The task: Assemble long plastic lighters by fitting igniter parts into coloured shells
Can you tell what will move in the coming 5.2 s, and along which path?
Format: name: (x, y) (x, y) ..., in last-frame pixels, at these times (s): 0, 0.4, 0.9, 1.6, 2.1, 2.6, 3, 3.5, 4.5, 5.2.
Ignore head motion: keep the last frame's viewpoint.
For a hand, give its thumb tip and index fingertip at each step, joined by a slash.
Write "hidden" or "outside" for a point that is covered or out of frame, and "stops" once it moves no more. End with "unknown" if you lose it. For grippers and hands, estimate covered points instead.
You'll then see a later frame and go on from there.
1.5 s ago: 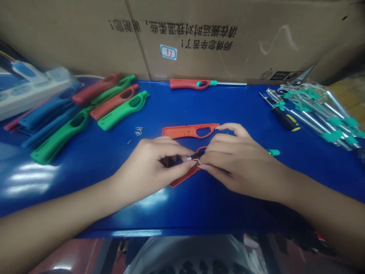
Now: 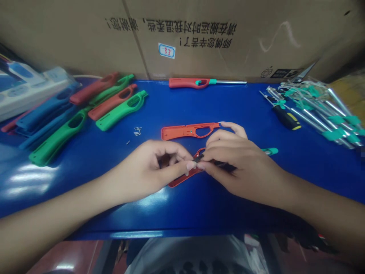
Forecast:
red lighter shell half: (187, 174) (185, 174) (186, 171) (185, 174) (186, 173) (185, 171) (184, 168) (191, 161) (184, 166) (180, 167)
metal igniter tube with wires and teal tip: (227, 162) (219, 162) (224, 161) (225, 159) (226, 159) (225, 159) (225, 161) (238, 161) (220, 146) (212, 147)
left hand: (198, 165)/(194, 171) (196, 163)/(194, 170) (194, 157)/(195, 168) (197, 163)/(193, 174) (196, 163)/(193, 174) (192, 156)/(189, 167) (191, 156)/(185, 168) (186, 159)/(188, 151) (190, 146)/(197, 140) (191, 146)/(192, 161)
right hand: (200, 162)/(206, 172) (201, 162)/(203, 171) (203, 160)/(202, 167) (209, 157)/(202, 167) (205, 160)/(202, 169) (201, 164)/(201, 166) (206, 166)/(203, 161) (236, 162)/(241, 166) (214, 154)/(216, 155) (214, 150)/(211, 150)

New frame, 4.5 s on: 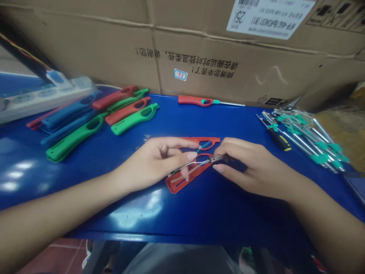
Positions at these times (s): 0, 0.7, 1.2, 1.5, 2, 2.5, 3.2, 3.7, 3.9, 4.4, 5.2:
red lighter shell half: (189, 173) (186, 174) (188, 172) (192, 171) (188, 171) (195, 170) (189, 178) (189, 180) (190, 178) (185, 175) (181, 163)
metal igniter tube with wires and teal tip: (221, 158) (215, 159) (213, 159) (213, 159) (214, 159) (212, 165) (210, 164) (214, 158) (213, 160) (221, 148) (227, 152)
left hand: (197, 156)/(201, 152) (198, 156)/(197, 169) (195, 159)/(197, 162) (195, 144)/(195, 158) (199, 161)/(193, 168) (195, 175)/(194, 176) (196, 171)/(195, 172) (192, 166)/(196, 167) (194, 167)/(194, 171) (181, 143)/(182, 149) (172, 175)/(182, 160)
right hand: (216, 165)/(218, 166) (216, 161)/(213, 161) (215, 161)/(211, 161) (216, 160)/(212, 160) (216, 159)/(211, 158) (215, 164)/(212, 162) (212, 164)/(210, 162) (216, 161)/(210, 157) (215, 162)/(211, 158) (222, 152)/(218, 149) (229, 154)/(228, 156)

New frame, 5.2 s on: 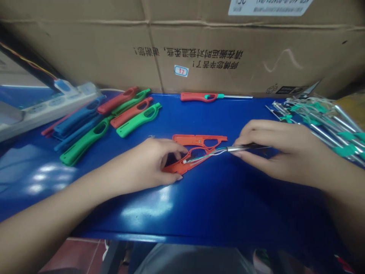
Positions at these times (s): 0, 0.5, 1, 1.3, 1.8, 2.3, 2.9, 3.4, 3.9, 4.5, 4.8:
red lighter shell half: (187, 162) (188, 162) (188, 163) (189, 165) (191, 167) (199, 176) (200, 175) (201, 169) stops
metal igniter tube with wires and teal tip: (235, 149) (234, 144) (230, 154) (229, 158) (231, 165) (233, 169) (237, 168) stops
left hand: (178, 175)/(187, 159) (175, 171)/(187, 163) (175, 170)/(190, 158) (185, 161)/(192, 160) (187, 163)/(190, 164) (198, 173)/(200, 173) (197, 183)/(199, 181) (192, 176)/(203, 166) (193, 176)/(203, 169) (191, 177)/(208, 171) (193, 176)/(206, 174)
right hand: (237, 151)/(236, 153) (233, 148)/(232, 149) (232, 156)/(232, 157) (232, 160)/(232, 160) (229, 172)/(234, 168) (207, 170)/(205, 172) (214, 172)/(214, 177) (227, 172)/(228, 171) (221, 172)/(222, 173) (225, 174)/(230, 175) (215, 174)/(214, 173)

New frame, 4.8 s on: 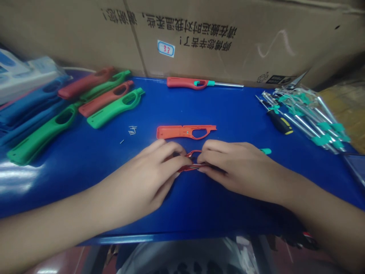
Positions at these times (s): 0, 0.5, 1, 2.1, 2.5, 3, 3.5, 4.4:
left hand: (178, 171)/(193, 168) (176, 171)/(191, 170) (177, 172)/(193, 171) (175, 173)/(195, 173) (175, 176)/(193, 175) (171, 173)/(188, 174) (169, 171)/(190, 173) (171, 170)/(194, 170)
right hand: (203, 168)/(202, 167) (201, 167)/(196, 169) (204, 168)/(202, 171) (207, 164)/(200, 172) (209, 166)/(205, 175) (229, 161)/(224, 158) (227, 159)/(225, 164) (222, 159)/(225, 166)

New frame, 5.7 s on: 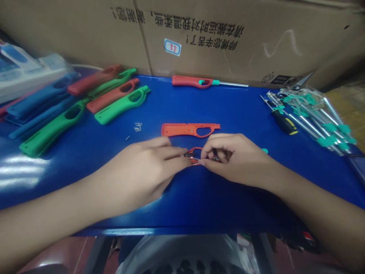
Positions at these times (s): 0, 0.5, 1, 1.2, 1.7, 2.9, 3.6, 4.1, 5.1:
red lighter shell half: (189, 158) (189, 157) (190, 158) (190, 157) (189, 155) (190, 151) stops
metal igniter tube with wires and teal tip: (221, 157) (220, 157) (220, 157) (222, 157) (222, 156) (222, 151) (225, 155) (228, 152) (228, 152)
left hand: (177, 168)/(193, 166) (176, 169)/(196, 165) (181, 165)/(197, 162) (181, 165)/(196, 162) (180, 166)/(197, 161) (178, 165)/(192, 156) (175, 163)/(191, 154) (175, 165)/(192, 156) (183, 157)/(193, 148)
right hand: (206, 161)/(205, 165) (206, 161)/(202, 165) (209, 163)/(209, 165) (217, 161)/(218, 163) (217, 155)/(211, 162) (216, 154)/(211, 158) (215, 160)/(210, 163) (229, 136)/(219, 137) (255, 108)/(248, 108)

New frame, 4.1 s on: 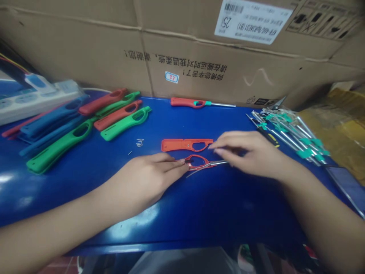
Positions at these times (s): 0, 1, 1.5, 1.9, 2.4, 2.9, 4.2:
red lighter shell half: (188, 164) (187, 163) (185, 163) (185, 166) (183, 168) stops
small teal plastic trigger: hidden (237, 126) (220, 141) (208, 154) (196, 163) (195, 166) (193, 166)
left hand: (174, 177)/(190, 169) (181, 170)/(190, 162) (183, 172)/(190, 153) (183, 170)/(190, 163) (185, 172)/(189, 167) stops
right hand: (220, 151)/(213, 151) (241, 126)/(236, 126) (229, 140)/(224, 138) (220, 155)/(219, 159) (206, 165)/(205, 169) (205, 167)/(205, 172) (211, 170)/(203, 172)

